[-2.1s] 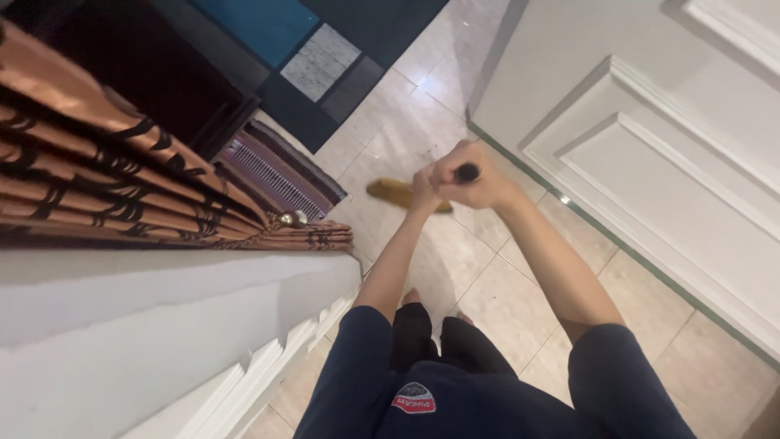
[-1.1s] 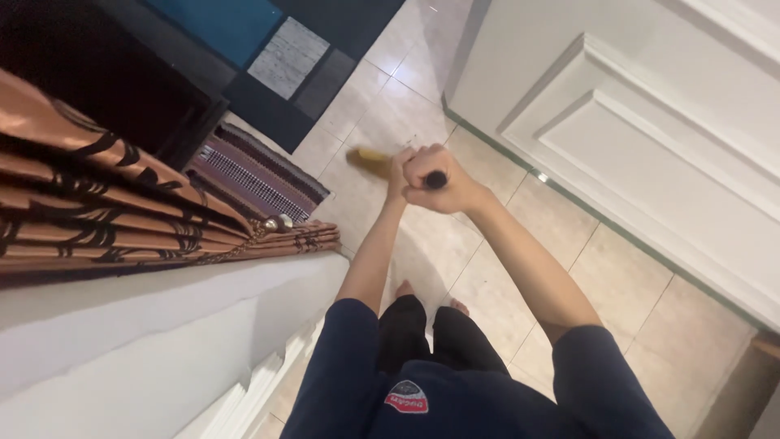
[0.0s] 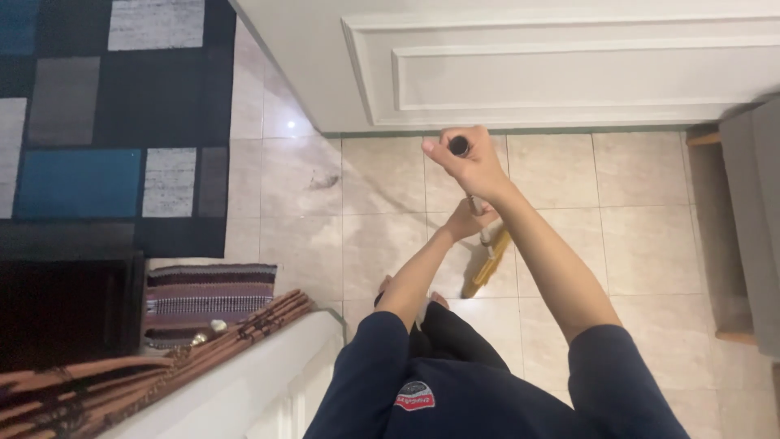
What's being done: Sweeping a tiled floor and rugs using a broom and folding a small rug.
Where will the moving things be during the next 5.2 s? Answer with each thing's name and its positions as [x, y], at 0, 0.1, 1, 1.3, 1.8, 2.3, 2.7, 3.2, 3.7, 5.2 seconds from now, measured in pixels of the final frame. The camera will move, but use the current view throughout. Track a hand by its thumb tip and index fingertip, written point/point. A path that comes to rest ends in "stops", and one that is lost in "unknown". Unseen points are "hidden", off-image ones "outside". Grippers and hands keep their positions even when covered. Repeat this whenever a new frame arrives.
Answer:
broom with yellow head and metal handle: [479, 213] [465, 209] [391, 165] [383, 177] [372, 164] [514, 258] [582, 317] [465, 206] [465, 142] [448, 50]
left hand: [499, 212]/[489, 219] [483, 202]/[477, 207] [432, 158]/[427, 172] [413, 170]/[408, 178] [387, 162]/[383, 165] [523, 251]/[512, 252] [583, 300]/[571, 302] [472, 200]/[465, 206] [465, 148]/[458, 151] [444, 69]/[441, 73]
right hand: [426, 143]/[456, 165] [416, 130]/[444, 152] [319, 36]/[357, 80] [319, 91]/[345, 109] [404, 136]/[431, 142] [597, 230]/[608, 271] [579, 240]/[603, 273] [462, 149]/[490, 172] [575, 89]/[597, 112] outside

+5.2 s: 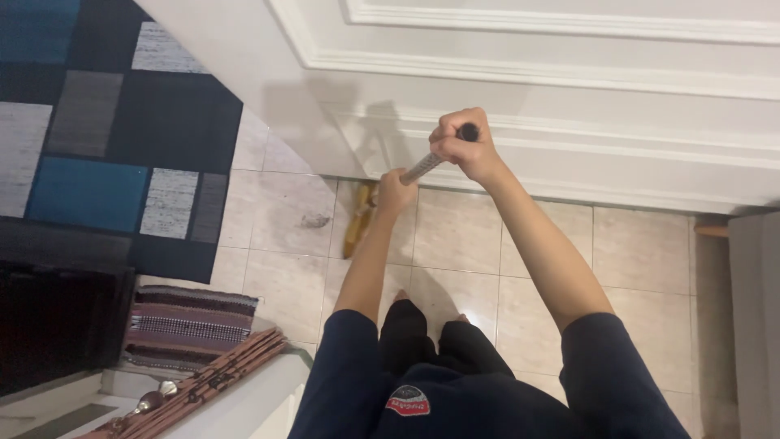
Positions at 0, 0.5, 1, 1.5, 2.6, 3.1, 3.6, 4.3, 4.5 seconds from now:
broom with yellow head and metal handle: [405, 179] [434, 197] [357, 174] [339, 152] [246, 142] [221, 145] [211, 152] [192, 152] [173, 148]
left hand: [413, 177]/[412, 179] [463, 189]/[454, 199] [378, 175]/[372, 179] [370, 155]/[363, 167] [292, 146]/[294, 158] [260, 143]/[260, 143] [262, 152]/[261, 158] [238, 153]/[238, 152] [229, 144]/[231, 145]
right hand: [439, 148]/[468, 146] [395, 159]/[424, 160] [340, 141]/[368, 143] [291, 98]/[326, 93] [170, 92]/[199, 73] [172, 107]/[195, 91] [126, 96]/[157, 85] [144, 137]/[174, 125] [84, 104]/[121, 101]

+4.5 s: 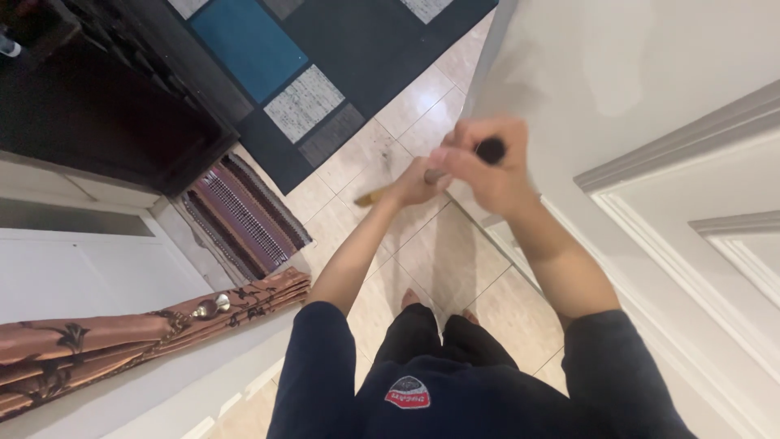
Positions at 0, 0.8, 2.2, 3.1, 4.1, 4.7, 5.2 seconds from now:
broom with yellow head and metal handle: [428, 178] [417, 170] [461, 178] [554, 280] [570, 325] [525, 335] [440, 282]
left hand: [451, 176]/[450, 175] [438, 169]/[441, 170] [471, 178]/[466, 178] [544, 250]/[528, 255] [568, 302]/[548, 302] [535, 310]/[520, 314] [453, 255]/[450, 250]
right hand: [438, 151]/[472, 173] [421, 169]/[456, 182] [495, 184]/[526, 188] [752, 283]/[717, 285] [642, 311]/[648, 340] [558, 311]/[583, 346] [490, 277]/[516, 313]

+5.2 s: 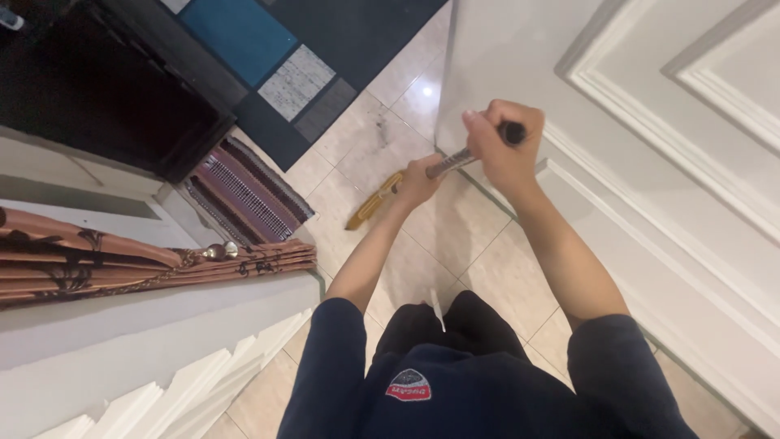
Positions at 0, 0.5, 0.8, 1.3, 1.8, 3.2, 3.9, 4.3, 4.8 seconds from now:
broom with yellow head and metal handle: [431, 172] [487, 141] [472, 112] [434, 79] [410, 73] [331, 121] [331, 76] [234, 34] [142, 28]
left hand: [445, 169]/[442, 165] [506, 149]/[489, 160] [484, 124]/[473, 124] [455, 96]/[447, 104] [437, 84]/[434, 85] [345, 126]/[339, 123] [339, 76]/[338, 78] [252, 32]/[229, 21] [177, 29]/[181, 39]
right hand: [469, 111]/[497, 143] [477, 34]/[502, 62] [473, 32]/[498, 53] outside/[462, 1] outside/[427, 9] [298, 4]/[323, 8] outside outside outside

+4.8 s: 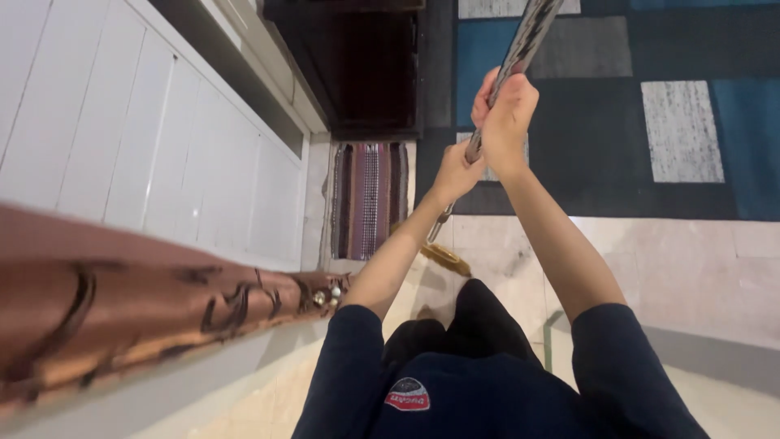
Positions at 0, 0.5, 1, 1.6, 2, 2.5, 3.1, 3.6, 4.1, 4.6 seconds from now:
broom with yellow head and metal handle: [473, 151] [477, 42] outside outside outside outside outside outside outside outside
left hand: [490, 151]/[483, 156] [495, 8]/[487, 5] outside outside outside outside outside outside outside outside
right hand: [521, 73]/[487, 94] outside outside outside outside outside outside outside outside outside

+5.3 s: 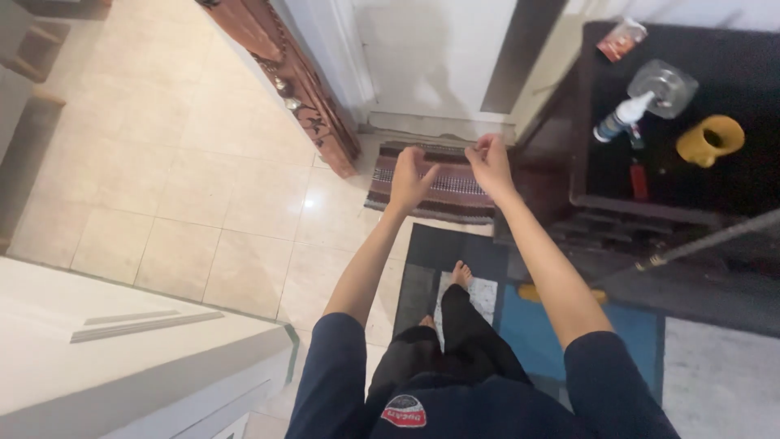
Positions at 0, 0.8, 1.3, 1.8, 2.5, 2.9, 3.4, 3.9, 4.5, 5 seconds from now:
small striped woven rug: [439, 184] [439, 184] [439, 184] [426, 184] [427, 142] [413, 97] [383, 105] [383, 115] [395, 94] [424, 136]
left hand: [438, 167]/[421, 152] [411, 163]/[401, 153] [419, 207]/[420, 196] [419, 223]/[426, 202] [406, 134]/[409, 129] [370, 84]/[378, 78] [336, 77]/[344, 73] [343, 93]/[351, 85] [403, 52]/[402, 55] [439, 95]/[437, 94]
right hand: [467, 147]/[479, 140] [436, 165]/[445, 156] [432, 211]/[436, 198] [433, 215]/[432, 205] [449, 131]/[446, 124] [439, 83]/[428, 77] [419, 62]/[405, 57] [421, 80]/[413, 75] [410, 61]/[413, 61] [463, 104]/[465, 93]

